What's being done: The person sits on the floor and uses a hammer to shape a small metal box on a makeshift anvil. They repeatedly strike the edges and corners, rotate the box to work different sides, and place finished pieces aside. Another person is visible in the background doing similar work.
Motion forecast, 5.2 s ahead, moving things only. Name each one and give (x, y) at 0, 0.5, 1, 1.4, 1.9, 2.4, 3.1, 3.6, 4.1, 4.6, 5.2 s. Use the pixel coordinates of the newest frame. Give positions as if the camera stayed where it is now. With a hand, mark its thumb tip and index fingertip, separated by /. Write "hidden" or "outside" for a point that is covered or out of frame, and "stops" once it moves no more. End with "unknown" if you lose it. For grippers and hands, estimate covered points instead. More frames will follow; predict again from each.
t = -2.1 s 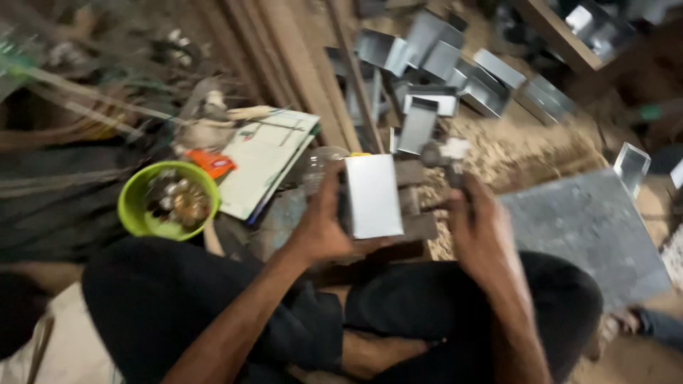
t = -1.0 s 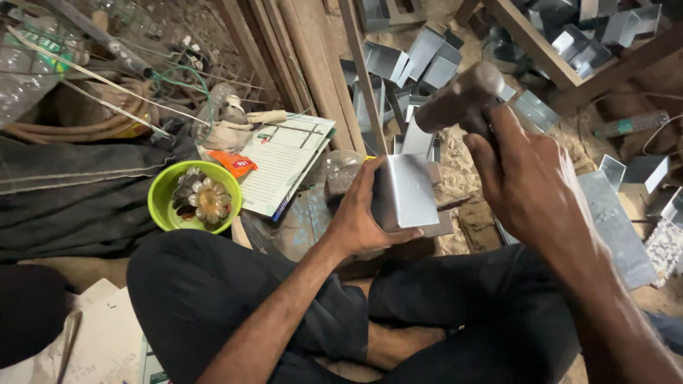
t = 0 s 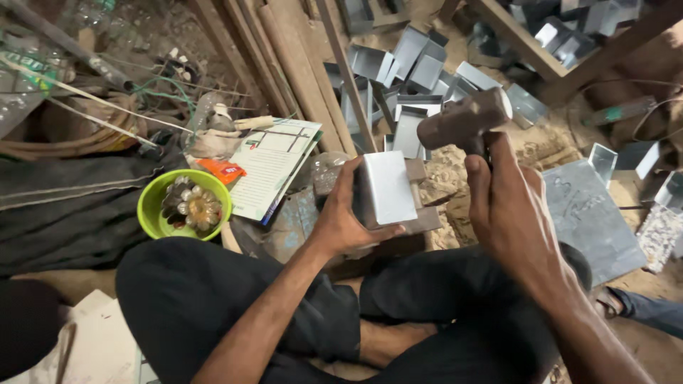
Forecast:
folded sheet-metal box: (385, 190) (383, 190) (384, 189) (381, 185) (381, 187) (375, 186) (379, 187) (341, 177) (330, 181) (341, 170) (367, 182)
metal-handled hammer: (470, 130) (446, 151) (502, 186) (423, 219) (462, 193) (489, 213) (447, 201) (441, 191) (429, 144) (432, 210) (448, 211)
left hand: (401, 233)/(364, 157) (401, 233)/(362, 156) (400, 234)/(363, 156) (397, 234)/(359, 157) (397, 231)/(363, 156) (395, 230)/(359, 157) (396, 234)/(361, 158) (359, 204)/(342, 143) (350, 207)/(329, 149) (365, 197)/(318, 133) (395, 217)/(337, 156)
right hand: (464, 159)/(471, 145) (447, 175)/(463, 162) (508, 220)/(521, 192) (447, 247)/(458, 230) (468, 220)/(491, 212) (477, 238)/(495, 227) (460, 219)/(478, 215) (447, 220)/(472, 189) (429, 177)/(449, 163) (437, 232)/(450, 218) (453, 246)/(470, 228)

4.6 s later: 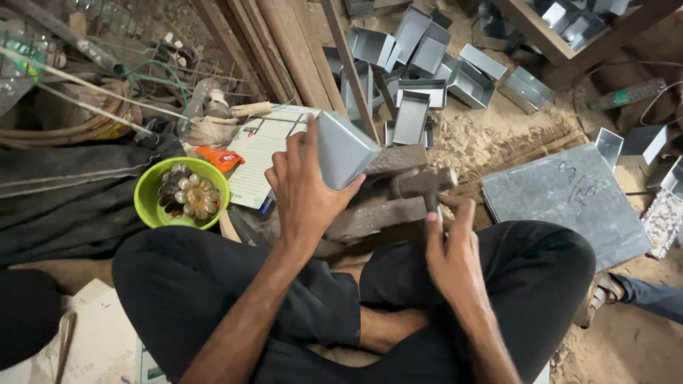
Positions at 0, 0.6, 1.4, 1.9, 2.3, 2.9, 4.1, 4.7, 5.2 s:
folded sheet-metal box: (335, 156) (361, 167) (362, 168) (363, 167) (364, 170) (362, 170) (358, 167) (360, 164) (363, 162)
metal-handled hammer: (428, 194) (443, 194) (442, 184) (458, 178) (421, 165) (418, 162) (446, 206) (469, 209) (473, 218)
left hand: (360, 183)/(310, 118) (390, 202)/(330, 141) (384, 206)/(328, 143) (383, 206)/(329, 143) (385, 210)/(332, 142) (390, 204)/(387, 166) (386, 192)/(380, 162) (392, 194)/(379, 157) (395, 188)/(382, 156)
right hand: (433, 216)/(446, 202) (448, 230)/(466, 210) (441, 211)/(462, 200) (451, 201)/(475, 178) (397, 180)/(402, 187) (397, 176)/(392, 178) (427, 223)/(430, 212) (452, 233)/(447, 230) (474, 221)/(465, 214)

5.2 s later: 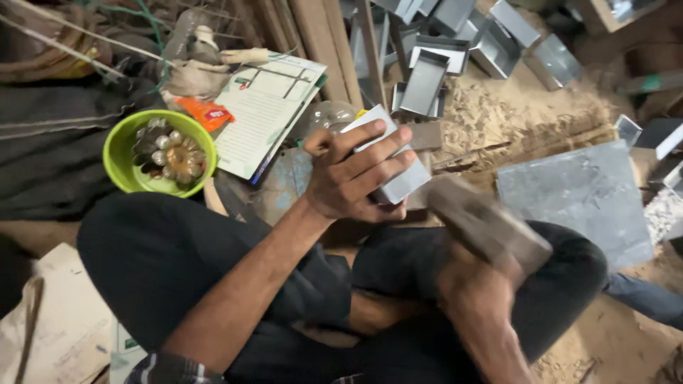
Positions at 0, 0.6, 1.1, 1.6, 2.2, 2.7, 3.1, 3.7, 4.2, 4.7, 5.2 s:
folded sheet-metal box: (382, 158) (376, 157) (384, 160) (380, 156) (359, 205) (359, 202) (361, 202) (355, 197) (343, 187) (369, 203) (342, 193)
metal-handled hammer: (487, 229) (560, 196) (579, 195) (541, 215) (484, 167) (475, 148) (423, 142) (438, 161) (439, 171) (432, 174) (428, 170)
left hand: (414, 194)/(407, 156) (402, 189)/(400, 155) (417, 197)/(392, 145) (399, 192)/(352, 106) (382, 192)/(342, 152) (383, 184)/(347, 160) (382, 184)/(347, 165) (368, 165)/(341, 148) (334, 163)/(339, 154) (356, 191)/(368, 176) (346, 158)/(335, 154)
right hand: (487, 233)/(478, 223) (521, 213)/(514, 213) (573, 220)/(527, 221) (540, 245)/(524, 237) (489, 196)/(494, 193) (471, 179)/(488, 165) (430, 170)/(439, 170) (455, 174)/(439, 186) (431, 191)/(441, 203) (423, 200)/(447, 188) (430, 206)/(445, 186)

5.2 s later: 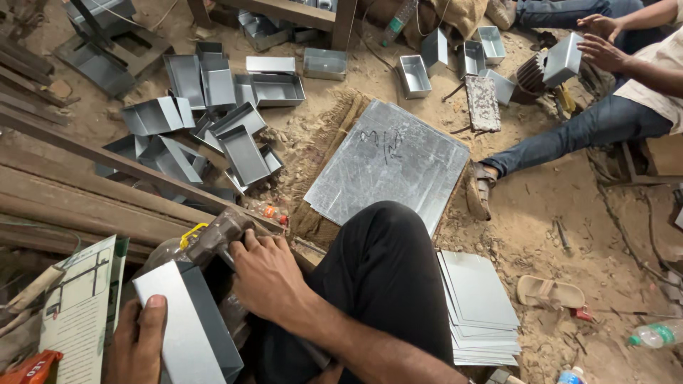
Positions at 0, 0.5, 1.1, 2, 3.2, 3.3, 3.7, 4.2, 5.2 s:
folded sheet-metal box: (187, 325) (185, 326) (186, 337) (183, 343) (188, 330) stops
metal-handled hammer: (222, 247) (222, 251) (224, 257) (227, 272) (236, 285) stops
left hand: (154, 303)/(154, 302) (155, 302)/(157, 301) (152, 309)/(150, 298) (144, 312)/(142, 309) (113, 318)/(130, 313) (97, 325)/(119, 317) (85, 334)/(61, 309) (64, 277)/(61, 261) (82, 229)/(80, 213)
right hand: (241, 274)/(240, 248) (240, 287)/(238, 249) (233, 289)/(233, 252) (228, 294)/(228, 253) (213, 294)/(230, 252) (218, 296)/(238, 253) (216, 300)/(237, 256) (223, 269)/(254, 210) outside

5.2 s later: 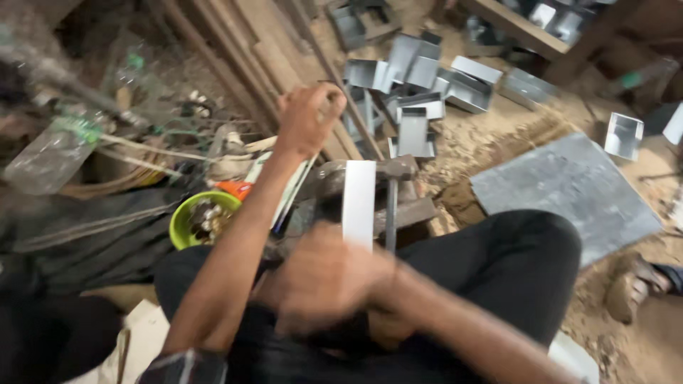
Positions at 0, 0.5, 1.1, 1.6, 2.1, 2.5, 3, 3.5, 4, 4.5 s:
folded sheet-metal box: (357, 203) (357, 203) (357, 203) (357, 203) (357, 203) (351, 213) (349, 215) (346, 211) (357, 209) (355, 210)
left hand: (346, 105)/(343, 96) (526, 321)/(608, 340) outside (442, 269)/(442, 207) (339, 175)/(333, 153) (336, 182)/(335, 172) (339, 184)/(336, 171) (338, 182)/(335, 169) (345, 178)/(344, 171) (341, 179)/(341, 171)
right hand: (289, 302)/(285, 287) (385, 115)/(401, 118) (413, 110)/(426, 111) (429, 154)/(438, 154) (381, 181)/(407, 154) (377, 183)/(399, 155) (376, 184)/(397, 157) (375, 182)/(399, 153) (382, 180)/(408, 151) (383, 181)/(408, 153)

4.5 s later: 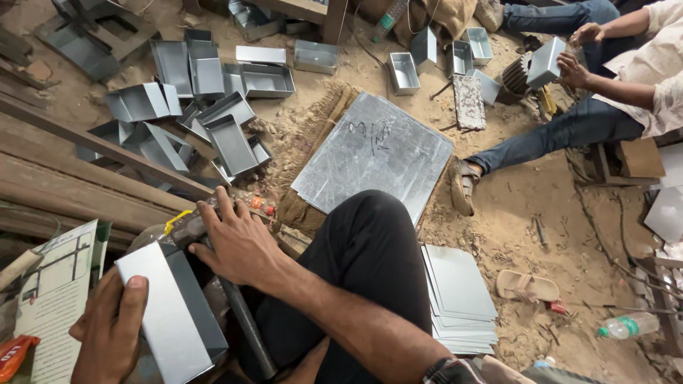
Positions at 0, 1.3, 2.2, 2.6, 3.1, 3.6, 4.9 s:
left hand: (135, 282)/(138, 265) (131, 286)/(133, 268) (130, 287)/(126, 272) (131, 282)/(124, 271) (131, 285)/(129, 270) (132, 286)/(124, 270) (131, 283)/(130, 267)
right hand: (191, 250)/(203, 200) (193, 262)/(194, 201) (195, 262)/(198, 202) (195, 261)/(199, 202) (195, 261)/(198, 202) (198, 277)/(198, 199) (201, 271)/(199, 202)

